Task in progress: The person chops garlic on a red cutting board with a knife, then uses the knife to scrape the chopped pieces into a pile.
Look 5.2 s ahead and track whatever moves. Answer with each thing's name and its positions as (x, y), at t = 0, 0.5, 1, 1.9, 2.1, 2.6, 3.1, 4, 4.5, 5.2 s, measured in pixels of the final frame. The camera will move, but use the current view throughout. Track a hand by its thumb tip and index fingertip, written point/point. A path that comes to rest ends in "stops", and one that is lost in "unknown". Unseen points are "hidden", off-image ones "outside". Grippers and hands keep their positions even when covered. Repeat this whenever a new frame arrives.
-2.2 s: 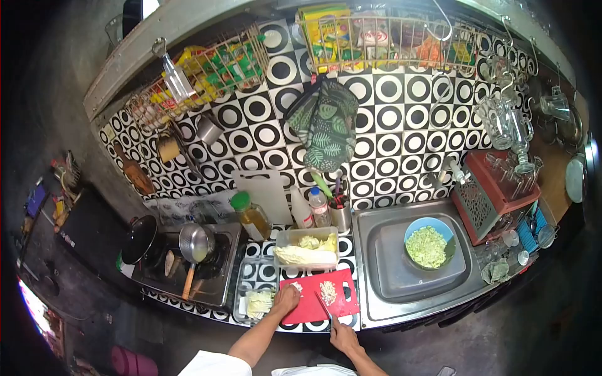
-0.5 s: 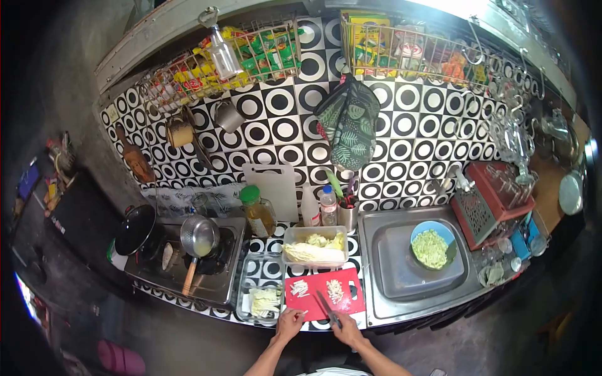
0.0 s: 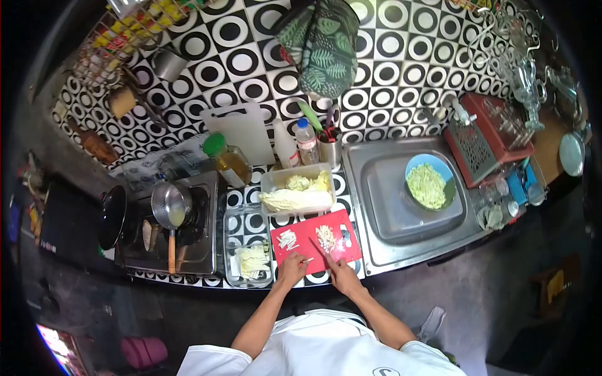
knife with light blue handle: (324, 254) (315, 255) (317, 252) (316, 250) (319, 251) (319, 253) (316, 250) (315, 254) (315, 252) (332, 265)
right hand: (332, 273)/(328, 254) (324, 275)/(326, 255) (327, 278)/(327, 258) (327, 276)/(324, 256) (328, 275)/(327, 257) (323, 279)/(326, 262) (322, 275)/(323, 256) (321, 282)/(322, 260) (323, 278)/(322, 258) (334, 285)/(336, 281)

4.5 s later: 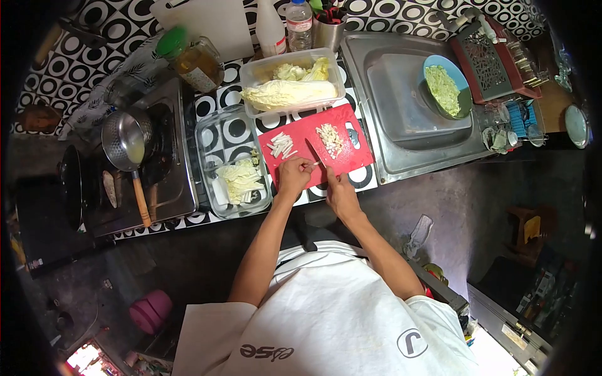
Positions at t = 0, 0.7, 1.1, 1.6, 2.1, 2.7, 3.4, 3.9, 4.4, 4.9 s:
knife with light blue handle: (318, 159) (343, 174) (331, 180) (327, 176) (330, 178) (328, 180) (333, 175) (326, 181) (332, 177) (332, 174)
left hand: (312, 167)/(311, 162) (314, 166)/(312, 162) (315, 166)/(311, 162) (313, 168)/(313, 163) (313, 166)/(313, 161) (313, 166)/(312, 162) (312, 167)/(312, 162) (291, 161)/(290, 151) (292, 159)/(291, 153) (292, 161)/(292, 157)
right hand: (331, 190)/(328, 166) (350, 200)/(349, 194) (344, 206)/(347, 209) (341, 202)/(347, 204) (343, 205)/(349, 209) (341, 207)/(347, 210) (346, 203)/(351, 205) (344, 206)/(350, 210) (347, 202)/(351, 205) (345, 201)/(349, 202)

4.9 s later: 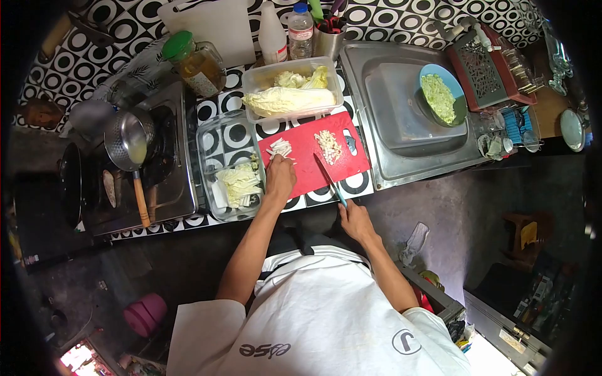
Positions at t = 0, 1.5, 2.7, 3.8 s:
knife with light blue handle: (329, 180) (325, 171) (322, 168) (320, 167)
thin white vegetable strip: (292, 163) (315, 169) stops
left hand: (290, 167)/(291, 162) (313, 171)/(313, 167) stops
right hand: (342, 206)/(346, 207) (335, 197)/(341, 200) (333, 194)/(339, 198) (330, 192)/(336, 197)

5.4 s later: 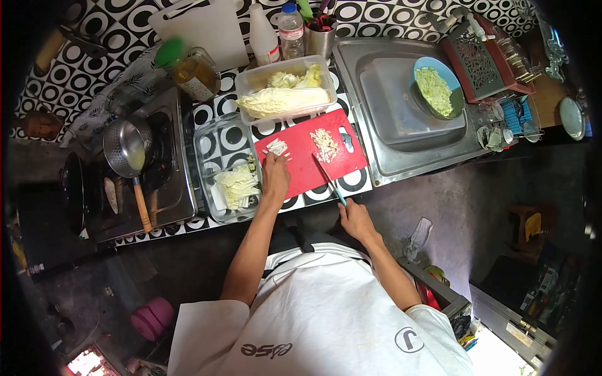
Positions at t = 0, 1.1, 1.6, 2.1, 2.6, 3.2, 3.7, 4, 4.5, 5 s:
knife with light blue handle: (328, 180) (319, 172) (320, 175) (317, 173) (320, 174) (314, 166) (319, 179) (314, 173) (315, 173) (306, 160)
thin white vegetable strip: (287, 160) (310, 171) (309, 168) (308, 168) (309, 169) (309, 171) (308, 169) (307, 168) (306, 170) hidden
left hand: (284, 165)/(285, 160) (308, 173)/(308, 169) stops
right hand: (340, 206)/(345, 209) (330, 196)/(336, 199) (331, 203)/(337, 207) (329, 199)/(337, 200) (332, 200)/(338, 206) (324, 192)/(332, 195) (330, 206)/(336, 211) (324, 200)/(332, 203) (324, 199)/(331, 203) (319, 185)/(326, 188)

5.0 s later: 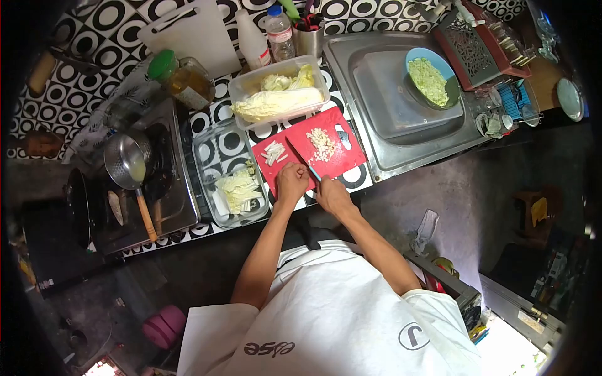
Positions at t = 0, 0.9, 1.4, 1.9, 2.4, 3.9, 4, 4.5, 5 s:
knife with light blue handle: (304, 161) (356, 163) (321, 177) (322, 168) (322, 169) (318, 169) (314, 166) stops
thin white vegetable strip: hidden hidden hidden (288, 160) (312, 167) stops
left hand: (306, 172)/(305, 169) (334, 188)/(332, 186) (295, 158)/(291, 150) (284, 164)/(283, 159) (309, 171)/(308, 169) stops
right hand: (318, 185)/(326, 187) (359, 186)/(359, 192) (338, 195)/(343, 199) (335, 189)/(342, 195) (332, 190)/(338, 197) (327, 193)/(335, 197) (325, 189)/(332, 192) stops

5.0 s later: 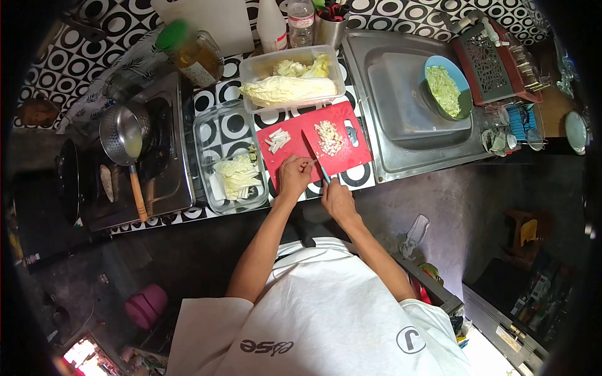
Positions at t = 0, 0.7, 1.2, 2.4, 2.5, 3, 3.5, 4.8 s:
knife with light blue handle: (317, 158) (321, 168) (313, 150) (316, 160) (317, 165) (322, 155) (324, 175) (326, 169)
left hand: (310, 164)/(310, 160) (311, 163)/(309, 160) (310, 163)/(309, 160) (310, 163)/(309, 162) (309, 163)/(308, 162) (308, 163)/(306, 157) (281, 150)/(279, 139) (309, 160)/(308, 156)
right hand: (324, 183)/(332, 189) (329, 193)/(336, 200) (321, 173)/(328, 180) (323, 185)/(329, 193) (323, 190)/(329, 197) (327, 181)/(332, 186) (339, 197)/(345, 203) (335, 191)/(342, 201)

